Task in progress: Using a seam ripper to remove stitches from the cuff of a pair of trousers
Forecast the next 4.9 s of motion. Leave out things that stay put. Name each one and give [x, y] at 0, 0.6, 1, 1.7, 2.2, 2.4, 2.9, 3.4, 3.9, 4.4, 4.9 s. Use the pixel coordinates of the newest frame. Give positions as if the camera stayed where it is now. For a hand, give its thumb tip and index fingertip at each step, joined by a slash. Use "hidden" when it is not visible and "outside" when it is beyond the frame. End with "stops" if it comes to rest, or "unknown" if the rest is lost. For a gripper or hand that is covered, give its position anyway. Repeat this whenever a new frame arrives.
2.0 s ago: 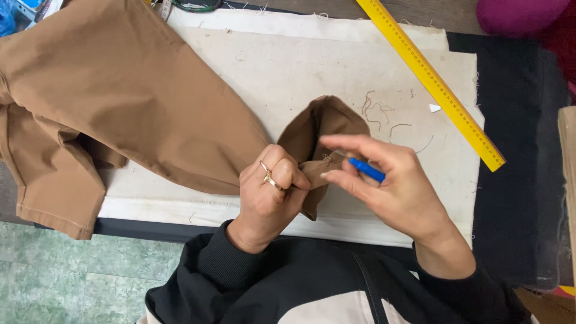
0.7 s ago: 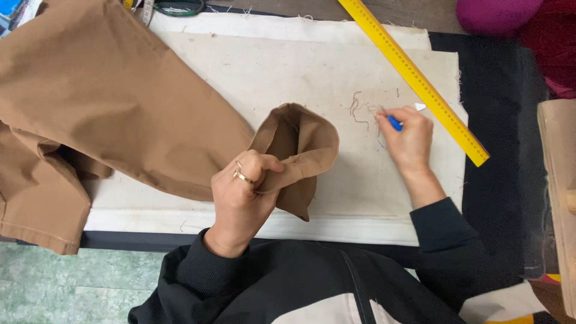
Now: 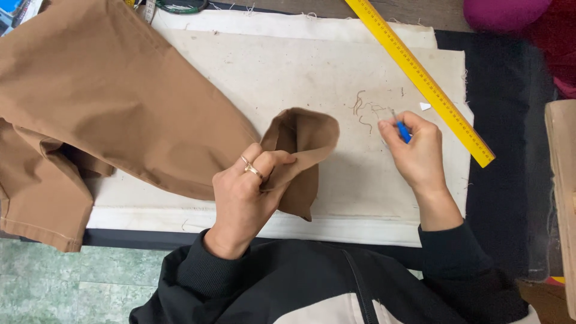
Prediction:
blue-handled seam ripper: [401, 129] [354, 184] [343, 183] [336, 186] [334, 185] [337, 185] [343, 184] [342, 184] [347, 187] [346, 188] [367, 183]
left hand: [289, 160]/[289, 162] [283, 150]/[262, 182] [284, 151]/[274, 180] [287, 151]/[272, 180] [292, 153]/[281, 181] [292, 155]/[285, 180] [290, 155]/[285, 180] [290, 156]/[294, 174] [290, 156]/[295, 173] [297, 158]/[294, 176] [298, 160]/[303, 173]
right hand: [384, 127]/[385, 129] [329, 167]/[312, 150] [319, 171]/[306, 153] [312, 178]/[303, 156] [314, 180]/[301, 158] [314, 175]/[306, 159] [319, 176]/[308, 158] [316, 174]/[309, 158] [321, 173]/[309, 159] [319, 172]/[310, 160] [340, 159]/[320, 149]

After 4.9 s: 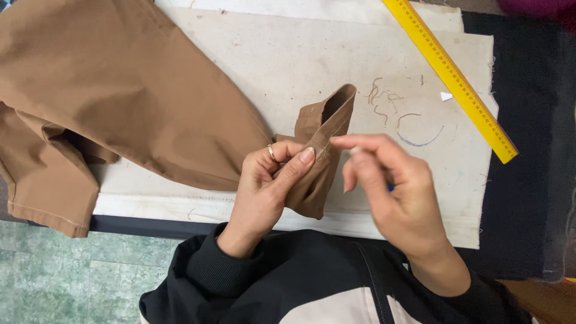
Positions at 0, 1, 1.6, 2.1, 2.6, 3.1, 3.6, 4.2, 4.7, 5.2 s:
blue-handled seam ripper: [385, 182] [370, 184] [369, 189] [376, 190] [378, 190] [374, 190] [371, 187] [367, 183] [363, 185] [376, 196]
left hand: [310, 153]/[314, 167] [310, 157]/[316, 164] [310, 157]/[313, 167] [308, 157]/[314, 163] [309, 159]/[315, 169] [312, 159]/[322, 171] [324, 164]/[330, 175] [315, 159]/[314, 177] [315, 160]/[311, 184] [320, 165]/[323, 182]
right hand: [356, 155]/[334, 142] [341, 166]/[325, 151] [338, 168]/[326, 154] [343, 170]/[327, 153] [344, 171]/[326, 154] [341, 174]/[330, 160] [347, 165]/[341, 164] [339, 175]/[330, 146] [339, 181]/[329, 160] [345, 176]/[331, 157]

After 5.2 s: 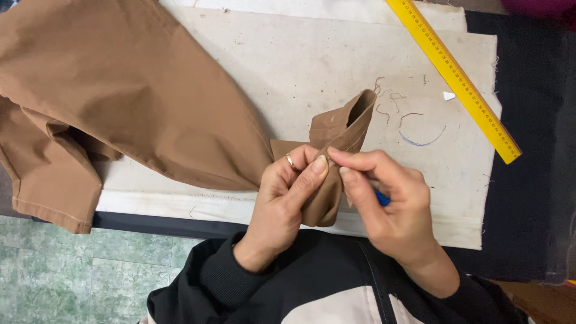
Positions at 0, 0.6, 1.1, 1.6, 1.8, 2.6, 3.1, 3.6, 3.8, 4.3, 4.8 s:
blue-handled seam ripper: [377, 193] [375, 165] [372, 171] [417, 126] [371, 145] [371, 164] [371, 178] [367, 179] [368, 180] [363, 180] [376, 181]
left hand: [322, 162]/[325, 179] [325, 160]/[325, 176] [327, 161]/[327, 174] [300, 145]/[300, 142] [303, 151]/[307, 147] [323, 151]/[303, 159] [309, 138]/[306, 166] [309, 138]/[309, 165] [310, 140]/[314, 161] [312, 140]/[322, 158] [313, 139]/[316, 166]
right hand: [347, 173]/[333, 154] [367, 158]/[351, 151] [342, 163]/[352, 166] [398, 118]/[400, 106] [335, 144]/[334, 134] [393, 113]/[385, 146] [342, 163]/[329, 137] [340, 168]/[327, 139] [339, 167]/[326, 139] [337, 168]/[326, 142] [347, 165]/[334, 142]

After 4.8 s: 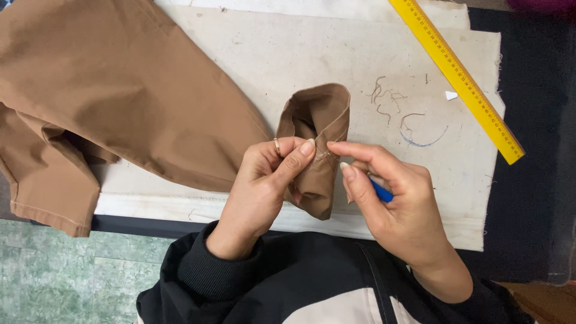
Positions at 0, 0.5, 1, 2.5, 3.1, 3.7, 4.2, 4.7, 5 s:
blue-handled seam ripper: [375, 187] [373, 189] [371, 190] [390, 193] [392, 192] [386, 193] [388, 195] [387, 191] [374, 176]
left hand: [311, 144]/[314, 171] [310, 144]/[314, 174] [315, 147]/[316, 174] [324, 147]/[319, 173] [326, 150]/[321, 177] [323, 147]/[316, 176] [322, 147]/[317, 175] [321, 146]/[312, 175] [329, 151]/[321, 177]
right hand: [345, 171]/[332, 147] [344, 173]/[329, 150] [341, 171]/[332, 153] [357, 174]/[341, 151] [357, 168]/[341, 159] [352, 177]/[340, 158] [351, 170]/[341, 162] [351, 174]/[338, 158] [333, 172]/[344, 163]

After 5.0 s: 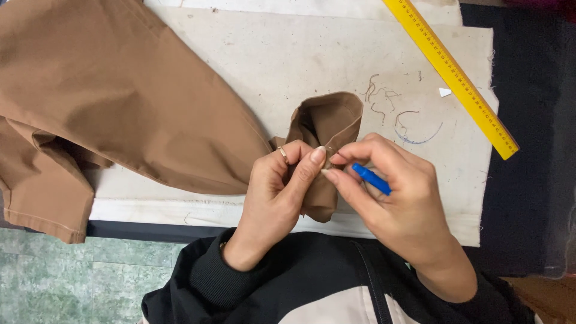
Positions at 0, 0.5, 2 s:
blue-handled seam ripper: [367, 176] [388, 163] [370, 191]
left hand: [321, 152]/[315, 178] [315, 148]/[305, 179] [333, 163]/[319, 178]
right hand: [327, 173]/[338, 164] [362, 158]/[370, 159] [345, 178]/[335, 156]

